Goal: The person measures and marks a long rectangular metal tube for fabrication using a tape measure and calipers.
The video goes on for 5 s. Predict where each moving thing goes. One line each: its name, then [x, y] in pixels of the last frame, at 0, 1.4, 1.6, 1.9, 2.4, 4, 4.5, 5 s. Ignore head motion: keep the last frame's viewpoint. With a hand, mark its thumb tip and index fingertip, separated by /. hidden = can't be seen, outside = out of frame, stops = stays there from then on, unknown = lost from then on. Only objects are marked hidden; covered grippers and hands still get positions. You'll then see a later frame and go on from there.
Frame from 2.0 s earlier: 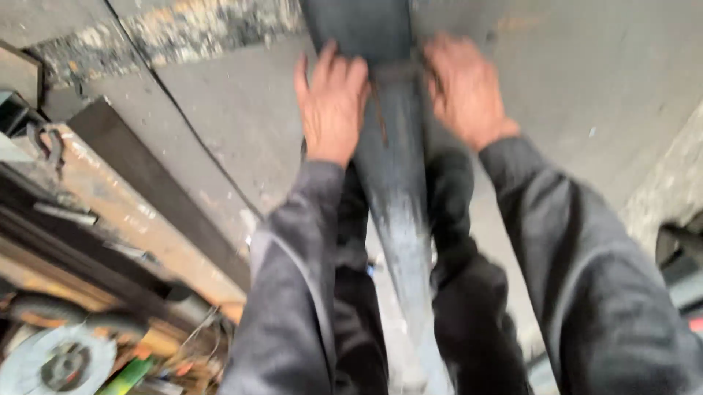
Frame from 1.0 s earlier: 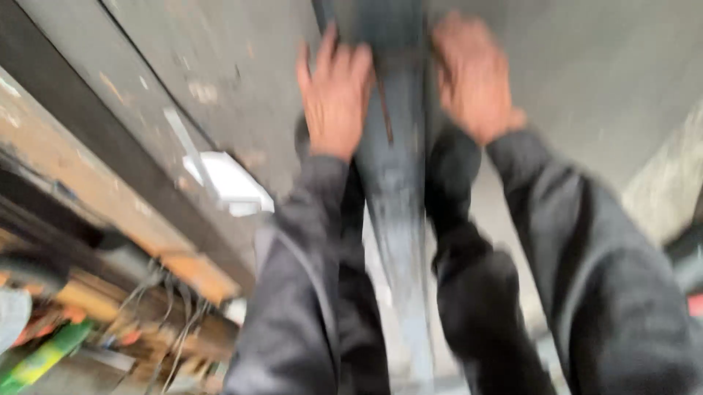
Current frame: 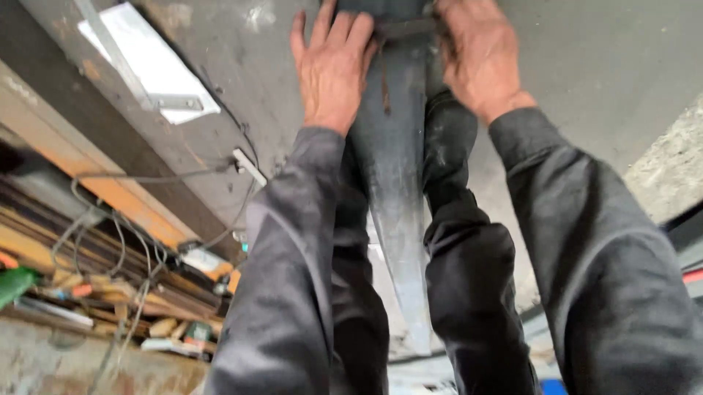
metal marking gauge with scribing rod: [404, 29] [419, 224] [422, 239] [424, 255] [421, 262] [423, 319] [428, 326] [429, 333]
left hand: [374, 46]/[366, 34] [402, 226]/[400, 224] [407, 240]/[403, 239] [409, 255]/[406, 255] unknown
right hand: [444, 44]/[439, 20] [443, 225]/[440, 219] [444, 240]/[439, 235] [443, 256]/[439, 253] [440, 269]/[439, 266] [434, 320]/[432, 319] [439, 330]/[438, 328] [438, 336]/[437, 336]

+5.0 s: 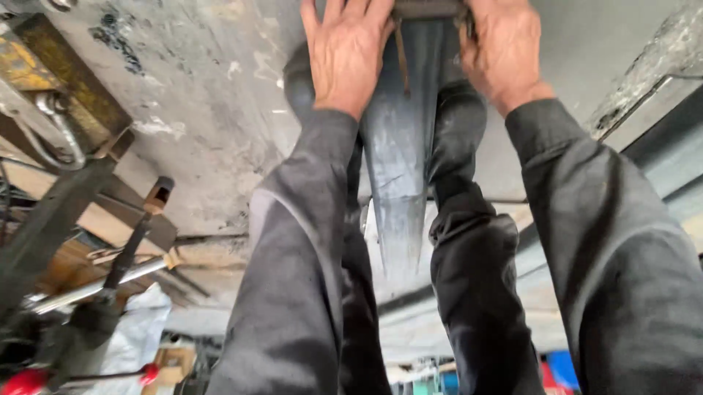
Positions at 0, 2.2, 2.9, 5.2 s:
metal marking gauge with scribing rod: [424, 9] [412, 254] [411, 278] hidden

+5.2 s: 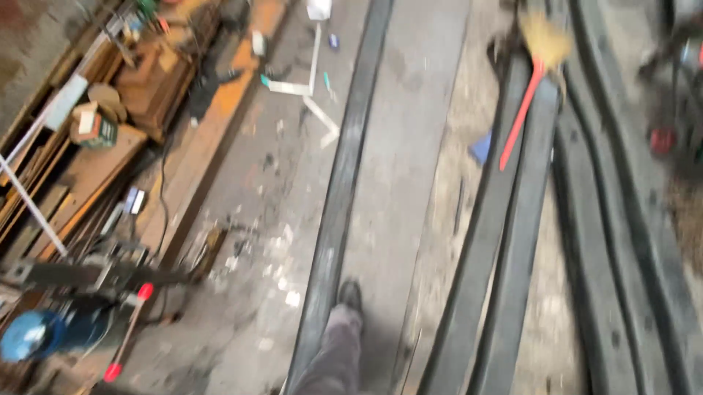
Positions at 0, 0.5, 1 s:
metal marking gauge with scribing rod: hidden [335, 192] [389, 103]
left hand: [267, 364]/[263, 384] [337, 193]/[339, 209] [403, 95]/[396, 113]

